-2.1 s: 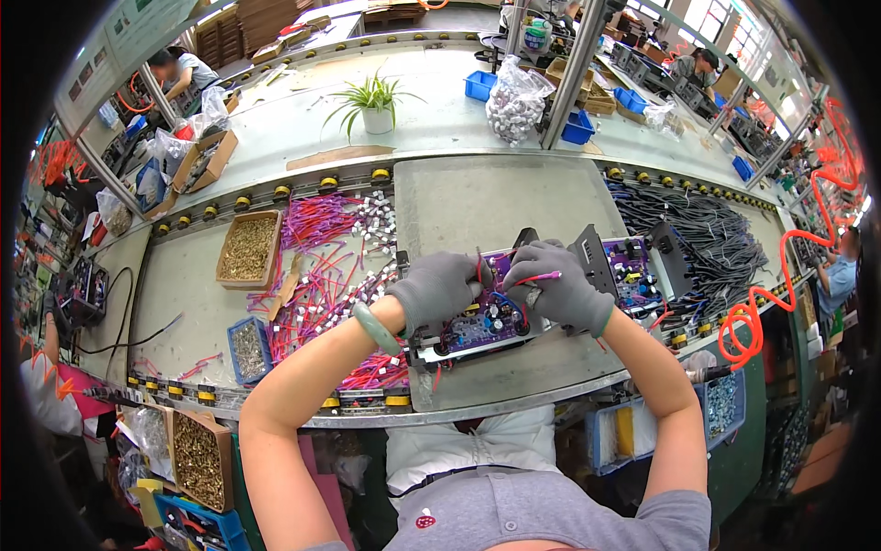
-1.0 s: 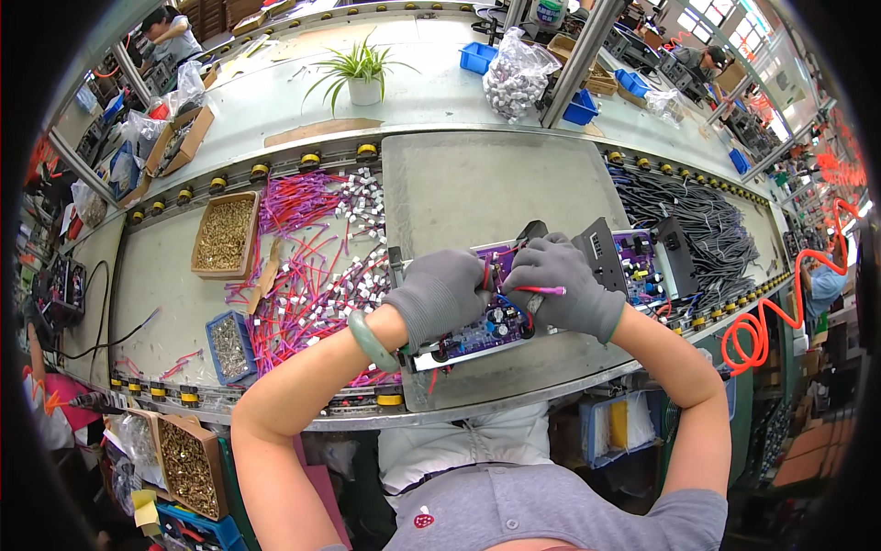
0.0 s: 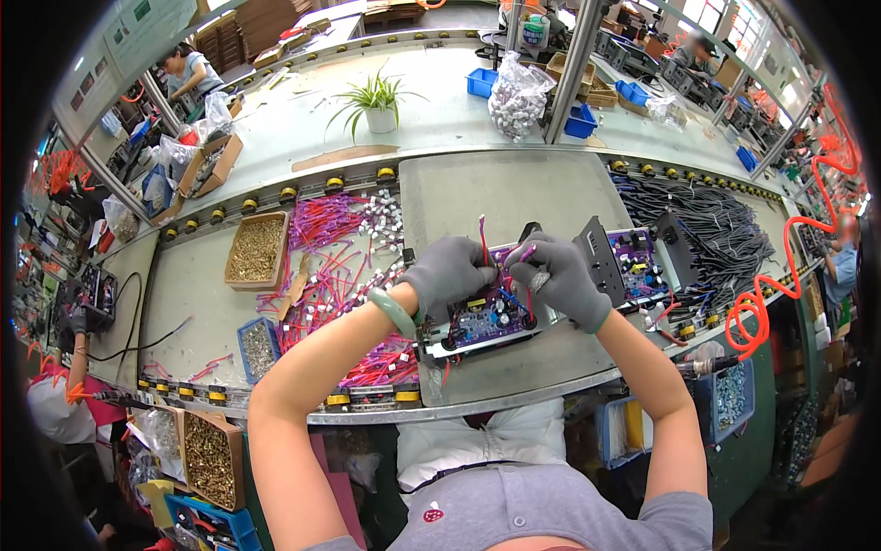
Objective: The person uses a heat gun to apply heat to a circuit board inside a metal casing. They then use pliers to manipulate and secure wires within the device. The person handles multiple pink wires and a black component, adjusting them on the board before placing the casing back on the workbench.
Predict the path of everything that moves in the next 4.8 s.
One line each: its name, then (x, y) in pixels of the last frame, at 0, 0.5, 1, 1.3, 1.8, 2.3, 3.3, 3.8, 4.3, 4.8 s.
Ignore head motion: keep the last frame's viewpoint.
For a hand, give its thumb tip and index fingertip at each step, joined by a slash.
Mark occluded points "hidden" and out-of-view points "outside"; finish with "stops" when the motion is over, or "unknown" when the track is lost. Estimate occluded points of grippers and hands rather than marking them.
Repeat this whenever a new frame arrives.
metal casing with purple circuit board: (482, 303) (482, 303) (482, 303) (482, 303) (482, 303) (487, 302) (480, 300) (473, 302) (466, 303) (464, 304)
red wire with pink sleeve: (483, 238) (499, 251) (496, 272) (501, 257) (512, 246) (522, 241) (518, 245) (509, 252) stops
left hand: (493, 276)/(486, 271) (489, 281)/(483, 274) (489, 290)/(489, 280) (486, 289)/(494, 278) (537, 261)/(526, 261) (517, 257)/(509, 256) (524, 256)/(510, 241) (502, 257)/(490, 258) stops
right hand: (514, 271)/(513, 265) (512, 271)/(512, 265) (514, 273)/(513, 266) (518, 264)/(514, 259) (542, 249)/(544, 246) (547, 260)/(541, 231) (542, 258)/(539, 235) (537, 262)/(531, 235) stops

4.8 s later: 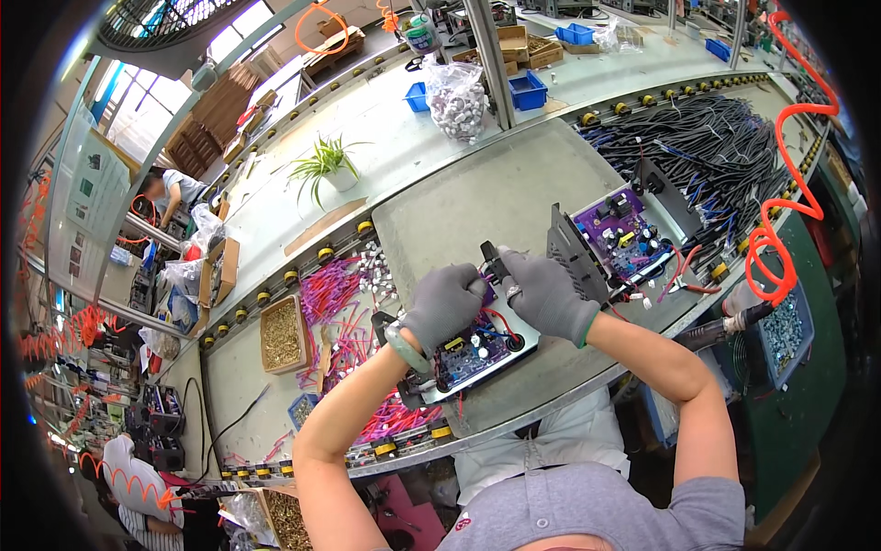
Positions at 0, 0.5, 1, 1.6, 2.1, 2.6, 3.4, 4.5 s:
metal casing with purple circuit board: (460, 337) (458, 346) (345, 382) stops
metal casing with purple circuit board: (622, 236) (622, 236) (621, 243) (512, 306) stops
gray work pallet: (504, 267) (504, 267) (512, 264) (446, 300) (439, 305) stops
red wire with pink sleeve: (486, 288) hidden hidden hidden (350, 365) stops
red wire with pink sleeve: (483, 277) hidden hidden hidden (339, 361) stops
left hand: (477, 283)/(474, 285) (477, 279)/(470, 281) (601, 266)/(584, 227) (456, 322)/(431, 319) (458, 321)/(432, 331) (460, 319)/(433, 331) (459, 321)/(434, 330) (505, 334)/(498, 320)
right hand: (512, 280)/(506, 250) (494, 286)/(492, 258) (664, 204)/(672, 204) (561, 265)/(576, 238) (516, 222)/(516, 217) (514, 229)/(503, 226) (541, 244)/(537, 241) (534, 327)/(525, 318)

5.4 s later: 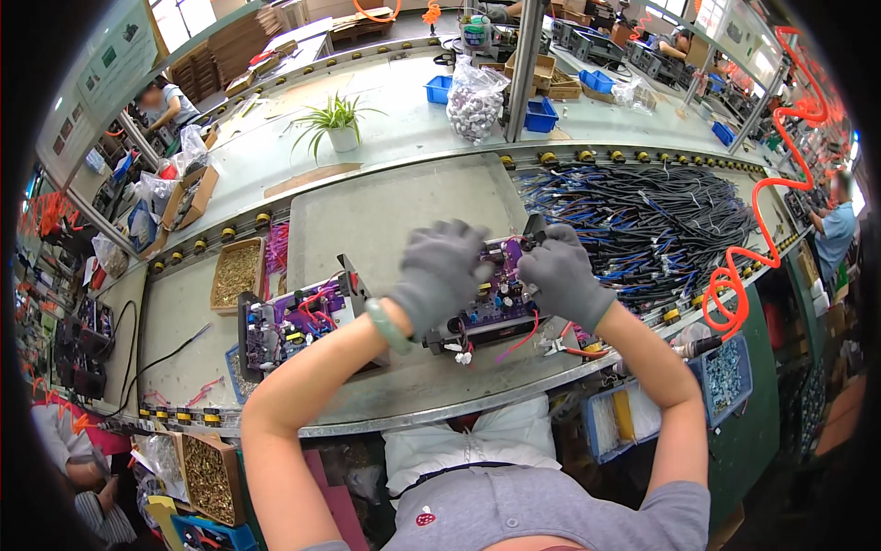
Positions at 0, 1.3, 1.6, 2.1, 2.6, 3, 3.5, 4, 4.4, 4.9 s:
red wire with pink sleeve: (522, 340) (512, 353) (525, 328) (536, 287) (534, 285) (531, 283) (513, 266) (524, 277) stops
wire bunch with white connectors: (461, 350) (461, 350) (461, 350) (461, 350) (461, 350) (461, 350) (461, 350) (476, 315) (474, 302) (442, 269)
left hand: (487, 263)/(478, 230) (513, 368)/(502, 357) (521, 325)/(535, 351) (534, 359)/(536, 331) (530, 361)/(529, 338) (533, 361)/(533, 341) (530, 379)/(533, 361) (426, 358)/(420, 341) (471, 324)/(477, 303) (457, 281)/(447, 278)
right hand: (534, 275)/(533, 278) (534, 346)/(533, 344) (534, 338)/(533, 330) (525, 265)/(530, 263) (520, 269)/(526, 267) (521, 273)/(528, 268) (513, 264)/(513, 259) (474, 323)/(471, 305) (493, 306)/(487, 288) (488, 290)/(488, 260)

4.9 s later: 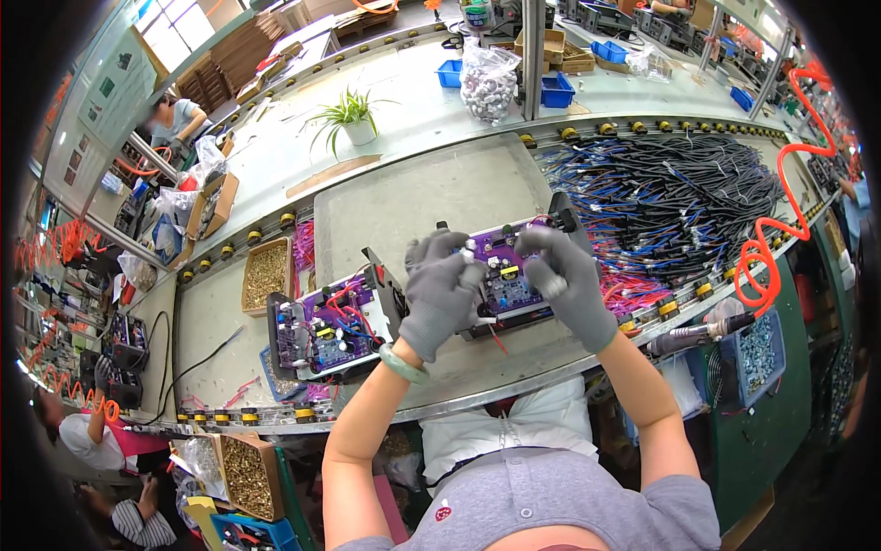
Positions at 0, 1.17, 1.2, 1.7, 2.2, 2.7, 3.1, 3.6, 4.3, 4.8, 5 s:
wire bunch with white connectors: (468, 255) (450, 250) (450, 250) (452, 261) (462, 261) (468, 255) (463, 262) (453, 259) (467, 265) (459, 255) (457, 257)
left hand: (484, 266)/(474, 263) (447, 246)/(450, 238) (448, 246)/(447, 233) (466, 258)/(463, 257) (462, 269)/(455, 256) (459, 258)/(456, 258) (450, 266)/(440, 260) (448, 269)/(449, 268) (467, 274)/(460, 261) (448, 283)/(430, 279) (447, 287)/(430, 290)
right hand: (515, 273)/(514, 242) (490, 309)/(491, 303) (491, 309)/(491, 303) (478, 287)/(473, 267) (466, 284)/(453, 281) (476, 265)/(475, 257) (478, 263)/(475, 258) (465, 270)/(470, 264) (477, 282)/(481, 272) (469, 257)/(467, 257) (467, 261)/(462, 265)

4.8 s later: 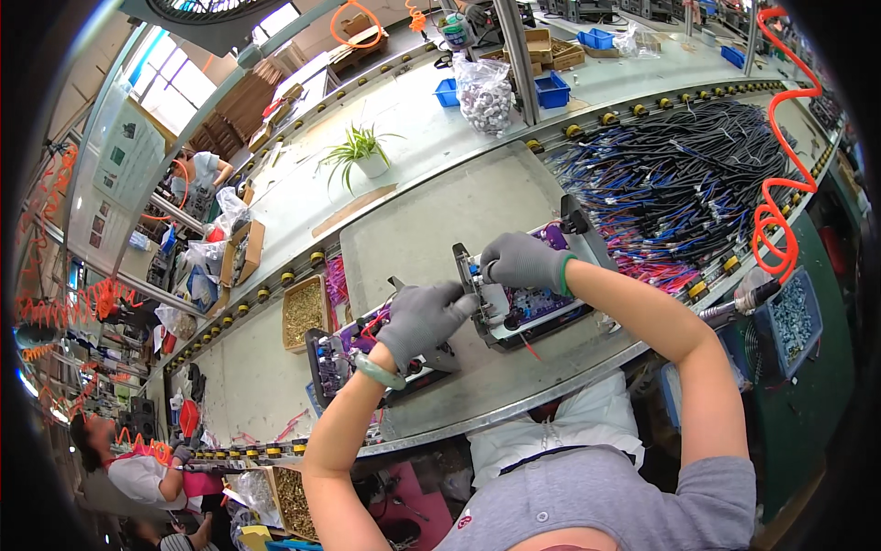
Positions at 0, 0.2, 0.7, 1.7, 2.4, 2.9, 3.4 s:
metal casing with purple circuit board: (370, 351) (370, 351) (370, 351) (370, 351) (370, 351) (371, 354) (341, 368)
gray work pallet: (465, 278) (465, 278) (465, 278) (465, 278) (465, 278) (459, 294) (434, 301)
left hand: (474, 300)/(458, 298) (473, 304)/(459, 308) (450, 296)/(447, 281) (375, 416)/(372, 415) (358, 417)/(348, 409) (294, 362)/(307, 358) (273, 371)/(290, 368)
right hand: (491, 272)/(490, 272) (489, 276)/(486, 281) (505, 258)/(500, 250) (588, 194)/(577, 191) (634, 250)/(629, 250) (588, 282)/(591, 277) (567, 225)/(563, 222)

